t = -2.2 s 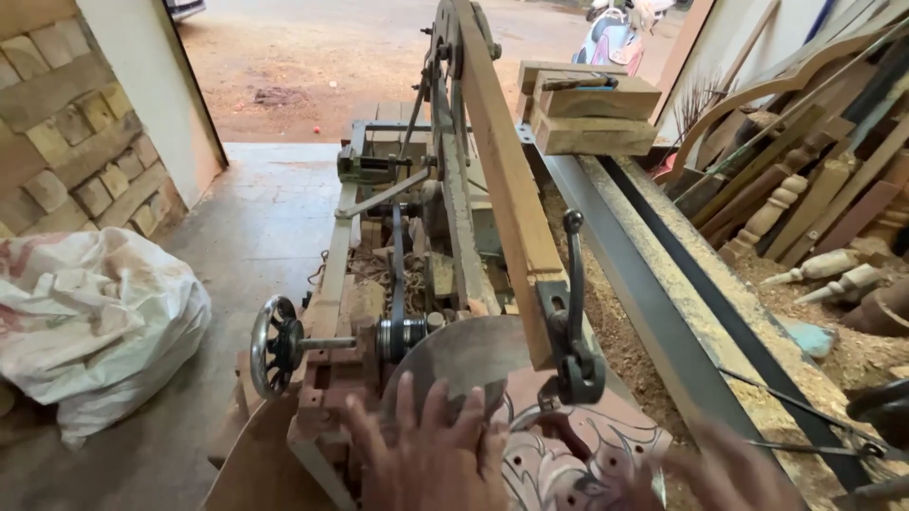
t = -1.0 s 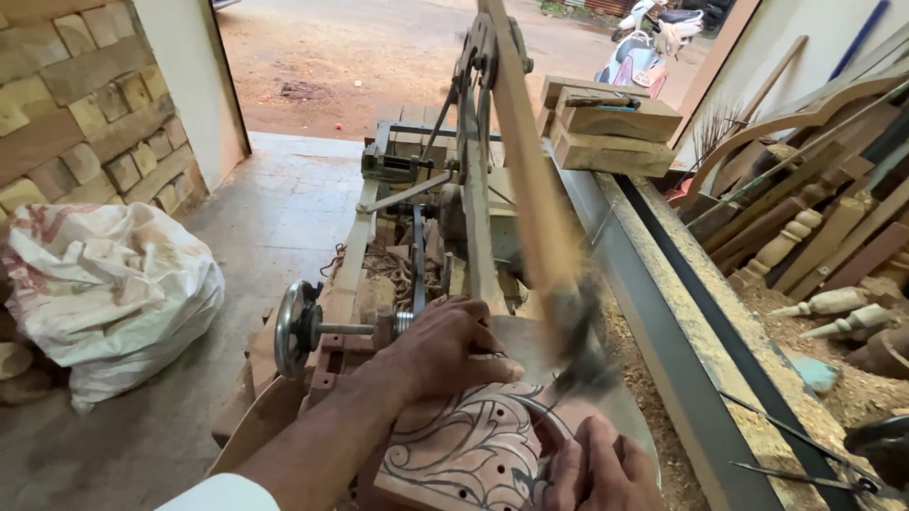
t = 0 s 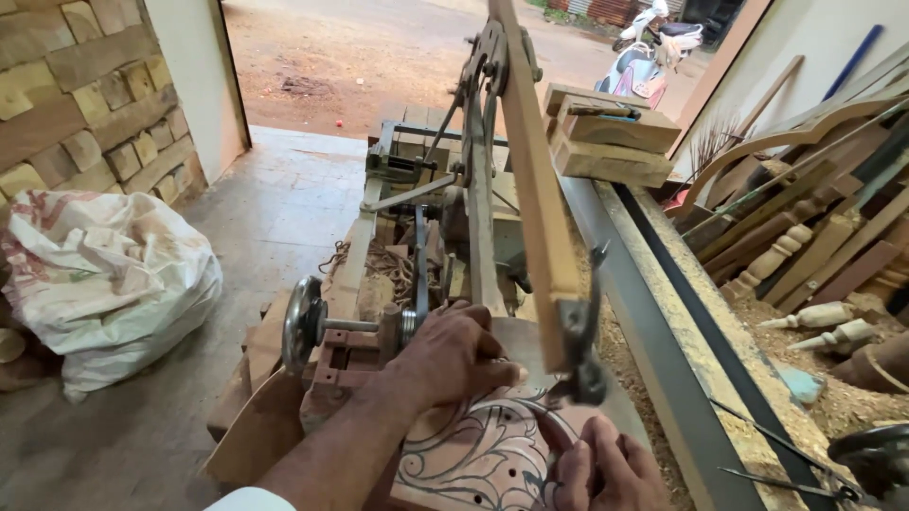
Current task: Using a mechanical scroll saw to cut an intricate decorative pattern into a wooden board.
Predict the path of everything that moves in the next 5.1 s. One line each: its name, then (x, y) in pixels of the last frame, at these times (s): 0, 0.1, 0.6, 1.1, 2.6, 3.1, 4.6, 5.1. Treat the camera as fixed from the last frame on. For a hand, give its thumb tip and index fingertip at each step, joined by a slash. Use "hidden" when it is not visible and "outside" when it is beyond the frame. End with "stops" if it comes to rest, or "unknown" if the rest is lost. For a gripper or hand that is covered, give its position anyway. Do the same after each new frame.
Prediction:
wooden board with floral pattern: (490, 454) (488, 454) (493, 453) (495, 451) (504, 450) (505, 448) (520, 443) (522, 444)
left hand: (517, 386)/(492, 374) (519, 388)/(498, 371) (520, 386)/(498, 372) (520, 383)/(495, 367) (514, 375)/(493, 361) (508, 376)/(489, 368) (493, 369)/(470, 371) (490, 372)/(463, 377)
right hand: (582, 448)/(600, 423) (584, 449)/(603, 423) (587, 450)/(605, 425) (590, 448)/(608, 420) (577, 444)/(581, 423) (587, 435)/(581, 408) (584, 407)/(584, 382) (579, 400)/(575, 388)

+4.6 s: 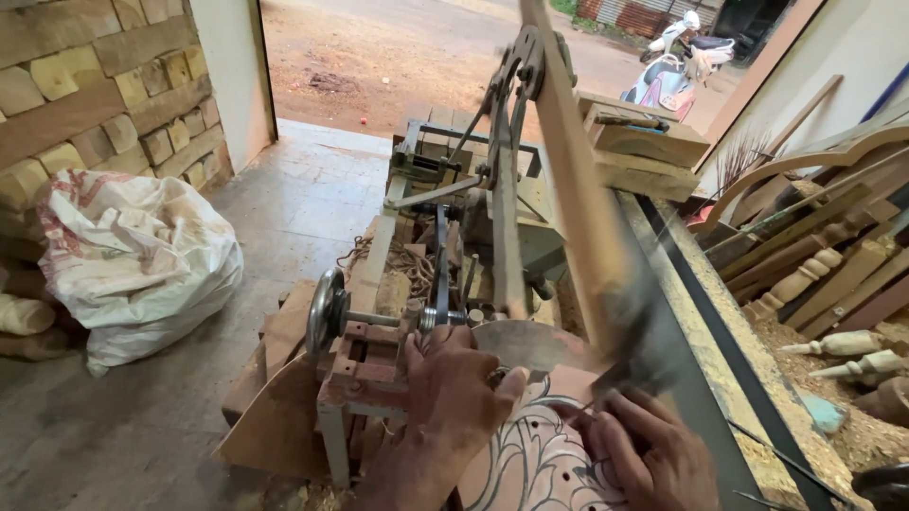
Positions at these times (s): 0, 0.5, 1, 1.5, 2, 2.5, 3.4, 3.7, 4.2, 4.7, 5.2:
wooden board with floral pattern: (540, 454) (542, 455) (547, 452) (550, 453) (559, 452) (540, 461) (522, 460) (526, 459) (537, 455) (553, 455) (543, 453)
left hand: (519, 377)/(494, 377) (516, 380)/(487, 383) (513, 380)/(485, 374) (509, 381)/(482, 397) (509, 392)/(479, 398) (515, 383)/(487, 378) (534, 372)/(500, 368) (535, 379)/(505, 384) (527, 373)/(502, 390) (515, 379)/(487, 373) (520, 378)/(495, 381)
right hand: (607, 423)/(608, 397) (603, 415)/(598, 402) (600, 407)/(584, 391) (600, 401)/(582, 383) (598, 396)/(571, 387) (590, 412)/(589, 394) (597, 427)/(608, 399) (606, 428)/(610, 403) (609, 416)/(607, 392) (601, 402)/(595, 386) (605, 402)/(598, 389)

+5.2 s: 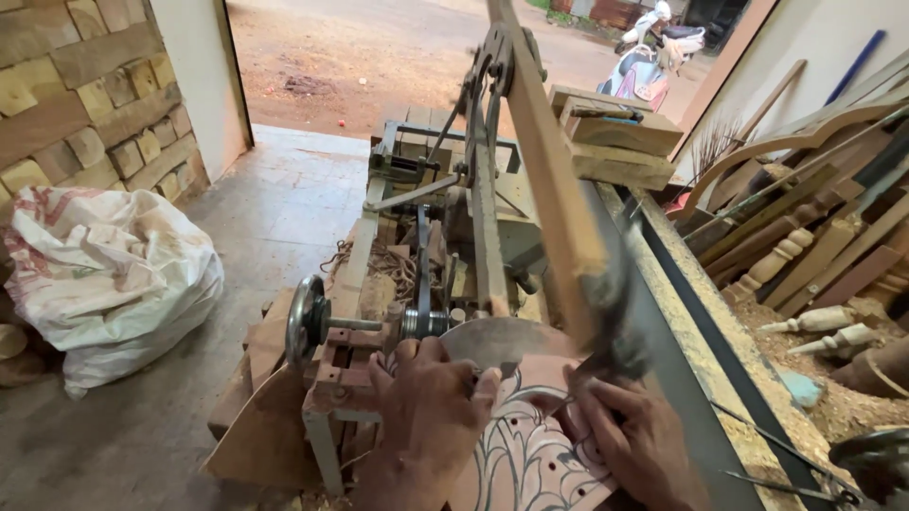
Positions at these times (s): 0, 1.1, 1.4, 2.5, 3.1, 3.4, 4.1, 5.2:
right hand: (584, 395)/(578, 383) (588, 399)/(579, 395) (585, 399)/(577, 386) (588, 397)/(579, 373) (585, 398)/(578, 393) (581, 385)/(565, 363) (576, 379)/(558, 359) (583, 407)/(578, 377)

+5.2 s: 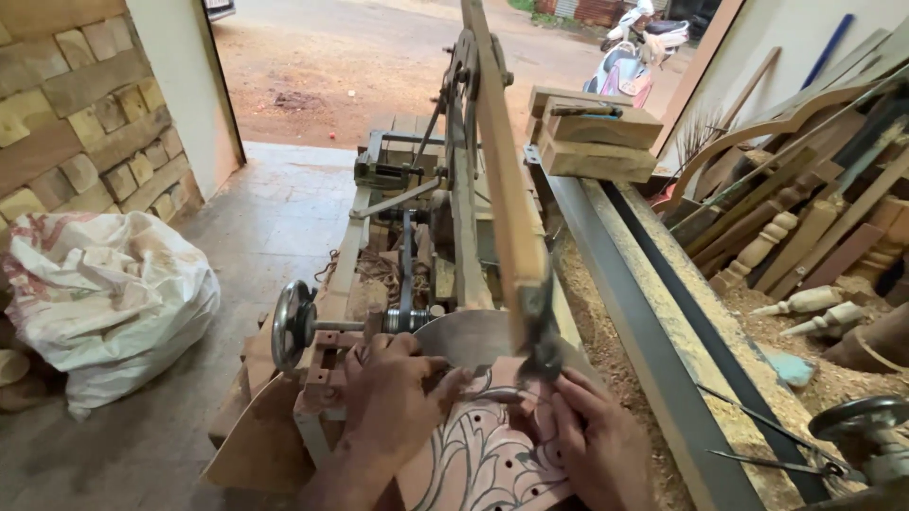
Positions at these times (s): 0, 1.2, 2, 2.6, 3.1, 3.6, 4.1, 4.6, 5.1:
wooden board with floral pattern: (490, 447) (505, 433) (520, 446) (514, 440) (518, 431) stops
left hand: (471, 381)/(445, 369) (443, 393)/(415, 392) (483, 395)/(477, 340) (478, 378)/(461, 339) (492, 393)/(461, 326) (492, 390)/(465, 324) (505, 395)/(466, 322) (508, 398)/(467, 329) (510, 398)/(475, 344)
right hand: (555, 393)/(551, 365) (548, 447)/(573, 410) (576, 469)/(586, 440) (571, 438)/(574, 413) (561, 425)/(567, 404) (566, 424)/(570, 409) (563, 423)/(569, 402) (569, 422)/(574, 406) (572, 422)/(578, 404)

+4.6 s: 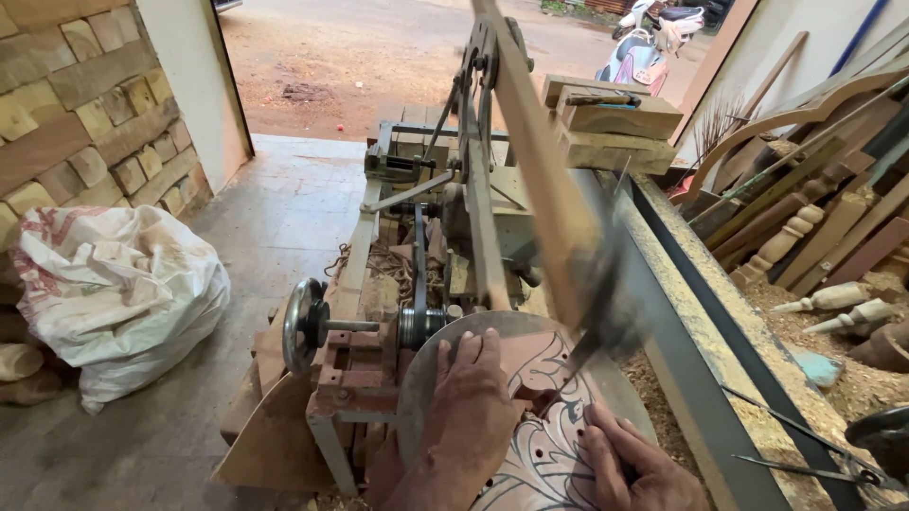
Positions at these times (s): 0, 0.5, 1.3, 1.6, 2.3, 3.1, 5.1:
left hand: (529, 407)/(486, 334) (531, 407)/(494, 349) (534, 402)/(487, 326) (527, 392)/(487, 323) (531, 394)/(485, 326) (547, 404)/(490, 321) (501, 345)/(497, 320)
right hand: (592, 433)/(597, 415) (596, 433)/(601, 413) (599, 430)/(605, 409) (595, 428)/(603, 411) (602, 431)/(603, 409) (593, 435)/(598, 412) (588, 485)/(608, 458)

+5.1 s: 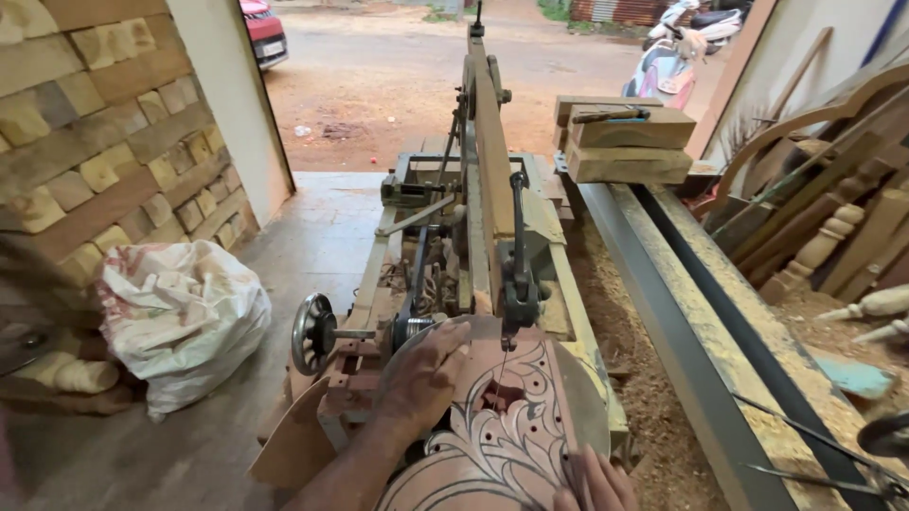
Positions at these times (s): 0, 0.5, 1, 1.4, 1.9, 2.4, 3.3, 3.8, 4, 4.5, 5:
wooden board with floral pattern: (497, 440) (498, 427) (487, 424) (508, 491) outside outside outside outside outside outside outside
black metal blade tension lever: (518, 230) (518, 230) (518, 230) (548, 249) (538, 302) (535, 467) outside stops
left hand: (464, 349)/(462, 323) (438, 350)/(445, 328) (419, 357)/(425, 333) (458, 388)/(460, 349) (550, 450)/(524, 467) (551, 422)/(535, 407) (506, 432)/(503, 388) (523, 431)/(512, 395) (524, 436)/(513, 403) (508, 479)/(505, 372) (516, 472)/(512, 378)

